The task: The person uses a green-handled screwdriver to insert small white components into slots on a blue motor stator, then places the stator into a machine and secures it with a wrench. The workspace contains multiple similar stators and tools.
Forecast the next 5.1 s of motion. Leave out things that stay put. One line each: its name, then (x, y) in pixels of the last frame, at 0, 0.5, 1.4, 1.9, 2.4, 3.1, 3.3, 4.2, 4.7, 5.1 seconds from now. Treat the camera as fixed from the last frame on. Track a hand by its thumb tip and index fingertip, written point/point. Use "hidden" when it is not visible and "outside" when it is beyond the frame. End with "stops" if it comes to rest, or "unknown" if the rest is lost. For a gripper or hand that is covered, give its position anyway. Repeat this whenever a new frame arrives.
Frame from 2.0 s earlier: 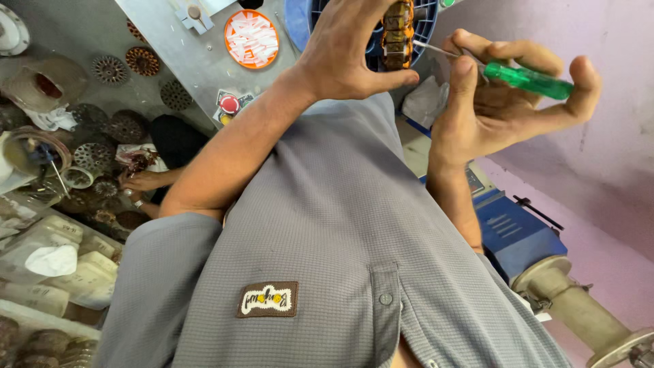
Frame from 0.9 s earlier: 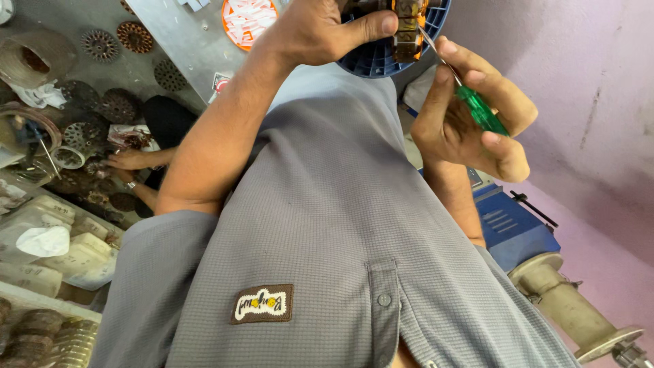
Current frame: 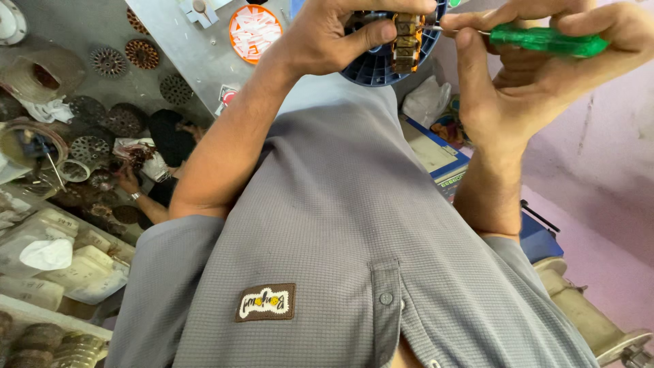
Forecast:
green-handled screwdriver: (511, 36) outside (337, 125) (375, 127) (408, 94) (415, 106) (433, 106) (465, 77) (459, 75) (473, 48)
motor stator with orange windings and shaft: (408, 35) (407, 20) (408, 7) (408, 7) (408, 7) (408, 7) (408, 7) (409, 13) (409, 16) (410, 21)
small white insulation strip: hidden hidden hidden hidden (354, 71) (381, 87) (393, 78) (428, 22) stops
left hand: (398, 28)/(421, 5) (402, 19)/outside (261, 42)/(257, 32) (258, 29)/(252, 24) (349, 74)/(344, 58) (374, 83)/(377, 78) (383, 81)/(386, 70) unknown
right hand: (466, 27)/(582, 7) (453, 13)/outside (335, 204)/(307, 205) (354, 132)/(343, 132) (356, 74)/(365, 67) (385, 77)/(393, 77) (399, 78)/(409, 71) (431, 29)/(443, 28) (429, 29)/(435, 27) (454, 38)/(442, 25)

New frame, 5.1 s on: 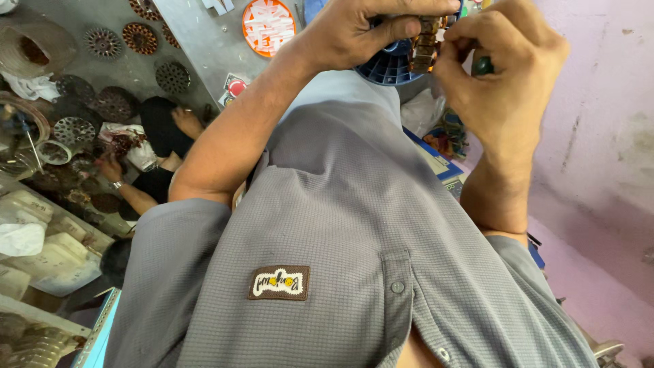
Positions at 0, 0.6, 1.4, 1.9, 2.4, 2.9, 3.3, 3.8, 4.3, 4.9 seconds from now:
green-handled screwdriver: (482, 66) (507, 22) (520, 44) (515, 66) (484, 83) (473, 90) (486, 73) (528, 38) (555, 51) (585, 66)
motor stator with orange windings and shaft: (426, 35) (432, 33) (433, 19) (424, 24) (423, 29) (425, 34) (430, 37) (427, 30) (431, 33) (433, 15)
left hand: (419, 30)/(447, 7) (420, 51)/(448, 5) (427, 37)/outside (404, 25)/outside (405, 22)/outside (409, 42)/(433, 17) (412, 43)/(436, 18) (414, 28)/(438, 9) (417, 31)/(441, 8) (358, 18)/outside
right hand: (465, 55)/(456, 42) (447, 39)/(464, 23) (527, 40)/outside (503, 53)/(582, 56) (465, 63)/(534, 104) (455, 71)/(493, 122) (460, 55)/(515, 93) (489, 27)/(595, 31) unknown

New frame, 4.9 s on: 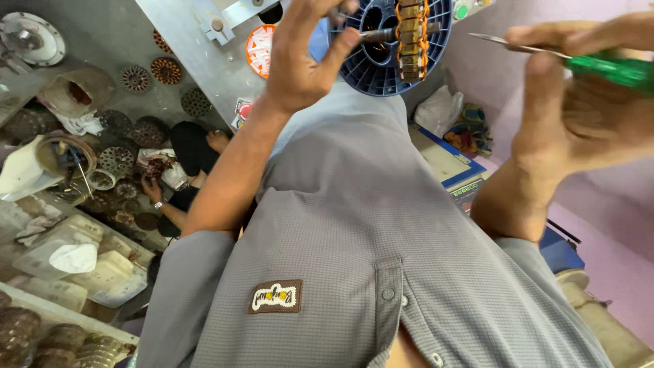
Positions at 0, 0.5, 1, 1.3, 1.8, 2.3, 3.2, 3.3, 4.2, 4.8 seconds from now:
green-handled screwdriver: (580, 63) (489, 85) (474, 100) (433, 117) (440, 123) (444, 117) (471, 89) (467, 91) (482, 43) (487, 27)
small white insulation strip: hidden hidden hidden (371, 97) (396, 100) (404, 95) (432, 45) (432, 45) (431, 39) hidden
left hand: (350, 36)/(345, 10) (271, 55)/(268, 50) (271, 55)/(273, 50) (355, 95)/(352, 89) (384, 105)/(388, 103) (393, 101)/(398, 91) (399, 53)/(400, 1) unknown
right hand: (539, 42)/(627, 30) (475, 69)/(514, 52) (486, 66)/(496, 47) (397, 99)/(400, 86) (402, 98)/(408, 98) (411, 98)/(419, 94) (436, 51)/(447, 49) (436, 51)/(447, 49) (448, 47)/(450, 35) (439, 49)/(449, 36)

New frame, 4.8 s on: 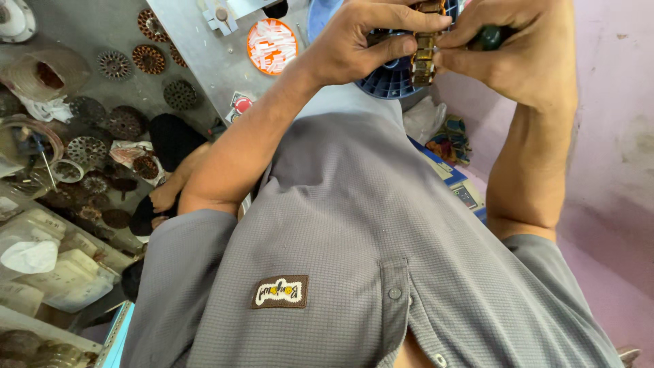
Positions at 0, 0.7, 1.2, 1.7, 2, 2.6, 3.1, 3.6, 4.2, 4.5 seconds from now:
green-handled screwdriver: (488, 38) (502, 25) (530, 35) (493, 89) (469, 105) (511, 70) (496, 18) (508, 45) (449, 113) (451, 112)
left hand: (416, 46)/(438, 21) (413, 64)/(432, 18) (422, 100)/outside unknown
right hand: (442, 55)/(453, 44) (442, 44)/(457, 32) (548, 28)/(583, 1) (466, 77)/(569, 96) (451, 85)/(506, 127) (473, 49)/(561, 59) (464, 28)/outside (505, 43)/(562, 19) (432, 105)/(426, 89) (431, 106)/(427, 93)

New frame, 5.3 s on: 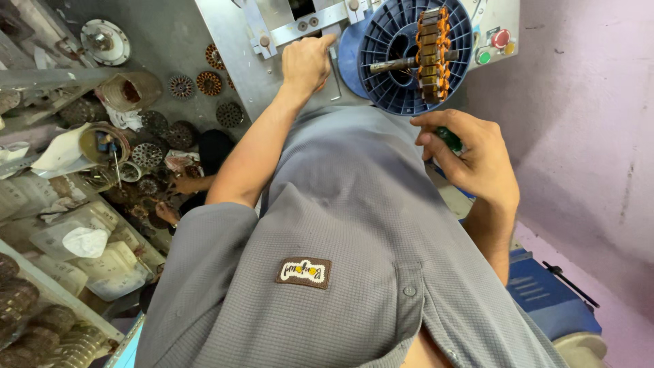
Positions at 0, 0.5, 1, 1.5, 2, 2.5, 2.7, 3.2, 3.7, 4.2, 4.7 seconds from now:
green-handled screwdriver: (448, 139) (448, 142) (461, 125) (458, 135) (466, 133) (461, 135) (490, 118) (490, 111) (479, 108) (516, 54) (516, 42)
motor stator with orange windings and shaft: (433, 56) (433, 56) (433, 56) (433, 56) (433, 56) (433, 56) (435, 60) (440, 62) (442, 66) (444, 66) (447, 64)
small white insulation strip: hidden (332, 44) (420, 101) (416, 113) (430, 108) (428, 104) (453, 77) (456, 72) (453, 69) (456, 70) hidden
left hand: (328, 45)/(337, 33) (335, 47)/(328, 45) (410, 115)/(410, 95) (411, 115)/(408, 109) (420, 114)/(422, 103) (423, 103)/(424, 92) (430, 90)/(433, 53) (428, 69)/(454, 32) (435, 66)/(455, 51) (436, 74)/(460, 42) (438, 92)/(455, 25)
right hand: (428, 136)/(419, 122) (424, 138)/(419, 126) (425, 108)/(427, 103) (422, 113)/(429, 111) (438, 112)/(445, 111) (435, 102)/(440, 101) (453, 86)/(463, 83) (460, 77)/(471, 74) (467, 82)/(462, 75) (462, 75)/(473, 58) (459, 69)/(474, 51)

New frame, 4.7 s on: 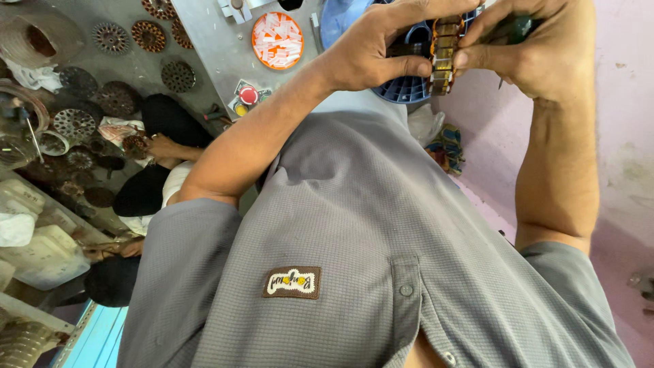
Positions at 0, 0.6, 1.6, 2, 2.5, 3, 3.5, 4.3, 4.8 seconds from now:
green-handled screwdriver: (516, 33) (537, 54) (515, 96) (482, 106) (449, 125) (473, 119) (527, 105) (491, 33) (579, 95)
motor stator with orange windings and shaft: (446, 51) (446, 44) (428, 42) (427, 49) (431, 58) (432, 62) (430, 61) (431, 56) (435, 48)
left hand: (433, 80)/(457, 7) (441, 102)/outside (412, 61)/outside (412, 46)/(439, 17) (424, 64)/(439, 42) (422, 68)/(447, 45) (419, 57)/(442, 39) (420, 55)/(448, 37) (327, 19)/(322, 8)
right hand: (454, 56)/(473, 37) (532, 51)/(581, 15) (493, 84)/(574, 94) (461, 86)/(535, 126) (438, 102)/(475, 153) (457, 95)/(494, 143) (497, 85)/(589, 110) (489, 58)/(536, 7) (532, 93)/(553, 63)

